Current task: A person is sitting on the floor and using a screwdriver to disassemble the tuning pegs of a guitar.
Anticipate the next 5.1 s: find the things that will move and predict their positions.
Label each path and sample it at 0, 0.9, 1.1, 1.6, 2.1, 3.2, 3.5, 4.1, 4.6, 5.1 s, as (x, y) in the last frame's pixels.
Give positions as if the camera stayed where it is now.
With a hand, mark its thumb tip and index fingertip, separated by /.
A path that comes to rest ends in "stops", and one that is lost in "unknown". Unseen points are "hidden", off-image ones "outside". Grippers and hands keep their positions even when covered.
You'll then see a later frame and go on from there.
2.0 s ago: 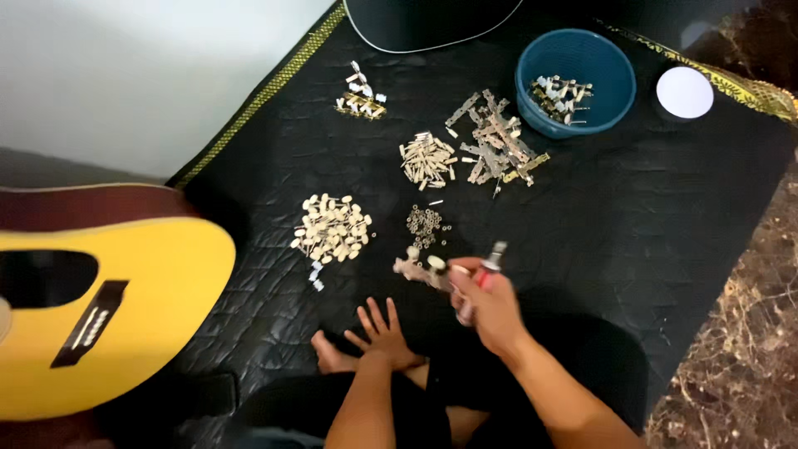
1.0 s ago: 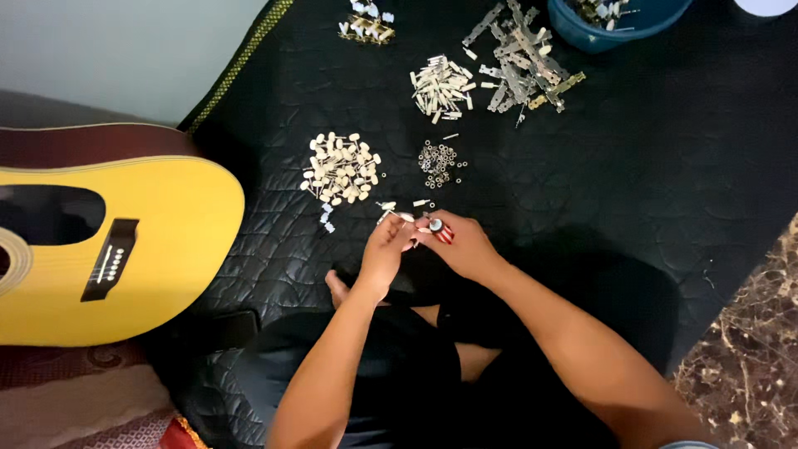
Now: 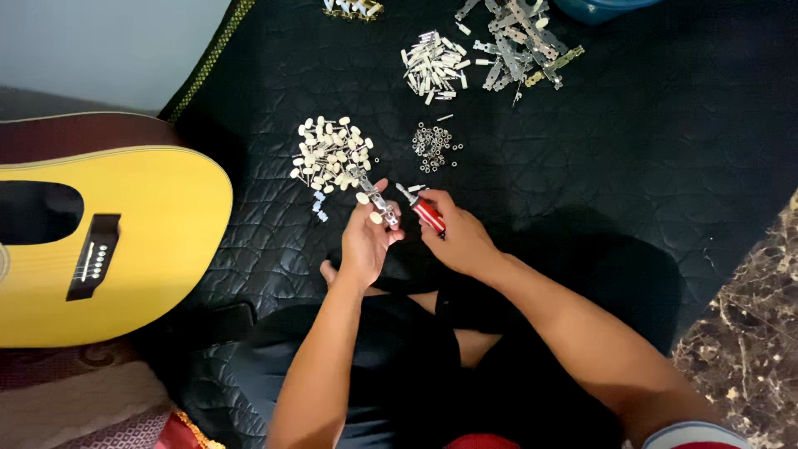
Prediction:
flag-patterned screwdriver: (426, 213) (413, 225) (413, 226) (413, 227) (414, 234) (411, 231) (412, 227) (433, 227) (431, 247) (431, 247)
metal tuner strip with cream knobs: (377, 200) (351, 193) (353, 188) (356, 188) (358, 196) (372, 216) (363, 211) (344, 207) (383, 208) (372, 210)
small white tuner post: (415, 187) (415, 187) (415, 187) (415, 187) (415, 187) (415, 187) (415, 187) (415, 187) (413, 168) (411, 150)
left hand: (372, 202)/(386, 184) (356, 193)/(344, 174) (362, 193)/(357, 174) (366, 195)/(364, 177) (363, 197)/(366, 185) (378, 203)/(391, 210) (362, 197)/(377, 203) (347, 198)/(362, 201) (389, 211)/(393, 211) (374, 216)/(381, 218)
right hand: (424, 228)/(423, 196) (415, 235)/(407, 211) (413, 235)/(405, 212) (413, 235)/(406, 213) (411, 239)/(409, 220) (419, 244)/(419, 236) (418, 238)/(406, 215) (446, 238)/(432, 222) (419, 203)/(413, 195) (417, 152)/(419, 150)

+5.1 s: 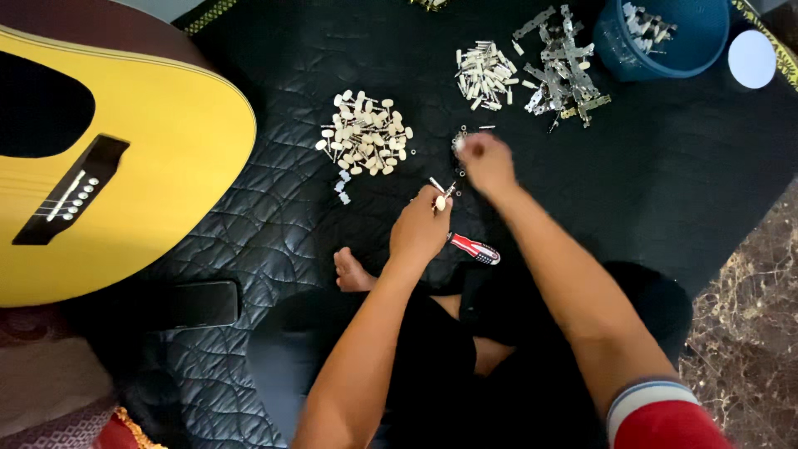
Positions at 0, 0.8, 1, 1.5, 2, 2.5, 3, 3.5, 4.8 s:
flag-patterned screwdriver: (470, 247) (470, 247) (493, 218) (490, 228) (486, 239) (493, 249) (499, 245) (499, 247) (521, 235)
metal tuner strip with cream knobs: (443, 195) (468, 203) (465, 182) (454, 207) (419, 211) (423, 203) (434, 194) (437, 197) (447, 210)
left hand: (449, 201)/(446, 205) (468, 213)/(462, 210) (452, 202)/(461, 195) (440, 209)/(453, 206) (430, 228)/(430, 216) (438, 211)/(426, 189) (447, 210)/(444, 183) (450, 210)/(453, 189) (458, 221)/(456, 208)
right hand: (462, 148)/(462, 146) (496, 247)/(497, 224) (511, 228)/(494, 211) (501, 245)/(504, 226) (493, 255)/(499, 246) (494, 269)/(495, 242) (501, 261)/(500, 235) (499, 264)/(497, 239) (534, 239)/(553, 213)

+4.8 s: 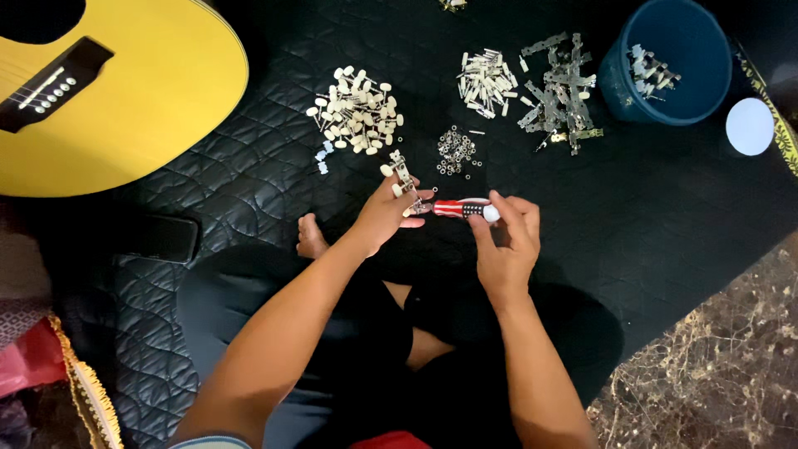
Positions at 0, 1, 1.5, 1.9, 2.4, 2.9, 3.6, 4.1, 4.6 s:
right hand: (474, 218)/(495, 194) (479, 217)/(490, 202) (489, 213)/(494, 194) (483, 215)/(493, 196) (480, 214)/(497, 195) (483, 213)/(498, 199) (481, 214)/(483, 200) (486, 211)/(469, 209) (465, 229)/(466, 215)

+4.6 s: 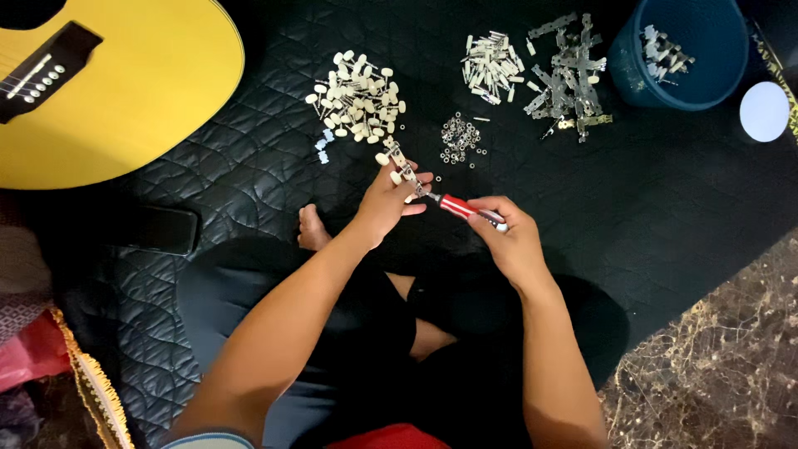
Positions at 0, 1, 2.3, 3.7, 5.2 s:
flag-patterned screwdriver: (465, 210) (465, 211) (461, 204) (442, 215) (466, 209)
right hand: (469, 219)/(470, 204) (458, 221)/(481, 197) (465, 219)/(470, 205) (450, 225)/(449, 218) (469, 218)/(474, 201)

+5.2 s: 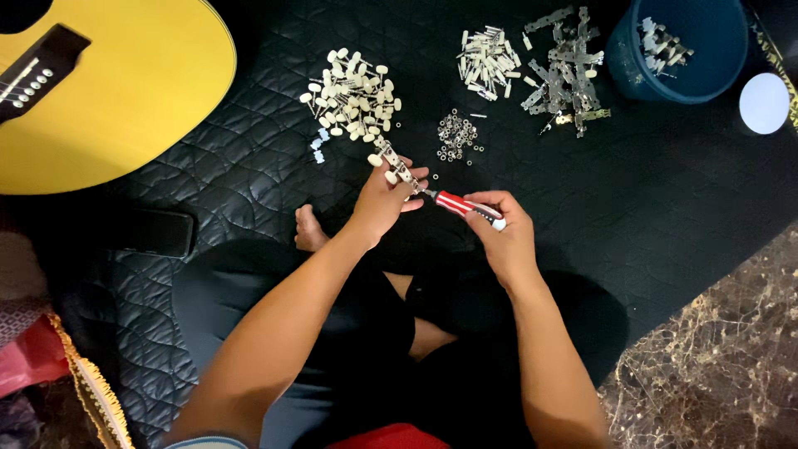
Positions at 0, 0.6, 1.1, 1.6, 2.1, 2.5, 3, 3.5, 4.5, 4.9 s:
flag-patterned screwdriver: (463, 207) (467, 199) (469, 189) (453, 207) (449, 219) (445, 219) (446, 217) (436, 216) stops
metal tuner strip with cream knobs: (399, 167) (401, 166) (405, 163) (399, 160) (394, 159) (394, 163) (392, 161) (390, 162) stops
left hand: (411, 188)/(411, 163) (411, 189)/(412, 163) (415, 187)/(418, 160) (418, 186)/(411, 159) (416, 183)/(408, 156) (414, 185)/(408, 161) (407, 168)/(409, 156) (402, 169)/(405, 159) (400, 165)/(403, 153) (396, 163)/(399, 153)
right hand: (466, 216)/(471, 199) (479, 207)/(482, 196) (504, 196)/(485, 183) (445, 228)/(457, 194) (446, 235)/(450, 207) (442, 236)/(445, 209) (455, 220)/(446, 196) (426, 228)/(426, 199) (441, 222)/(439, 192) (451, 217)/(436, 188)

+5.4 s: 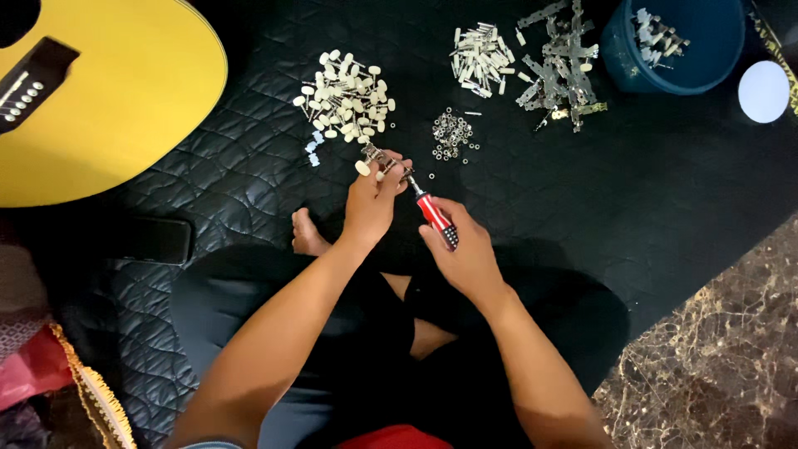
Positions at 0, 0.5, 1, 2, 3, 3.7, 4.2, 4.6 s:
right hand: (418, 231)/(429, 198) (441, 227)/(442, 193) (433, 229)/(434, 195) (438, 219)/(436, 197) (429, 230)/(440, 199) (455, 212)/(447, 197) (442, 225)/(442, 197) (434, 227)/(449, 193)

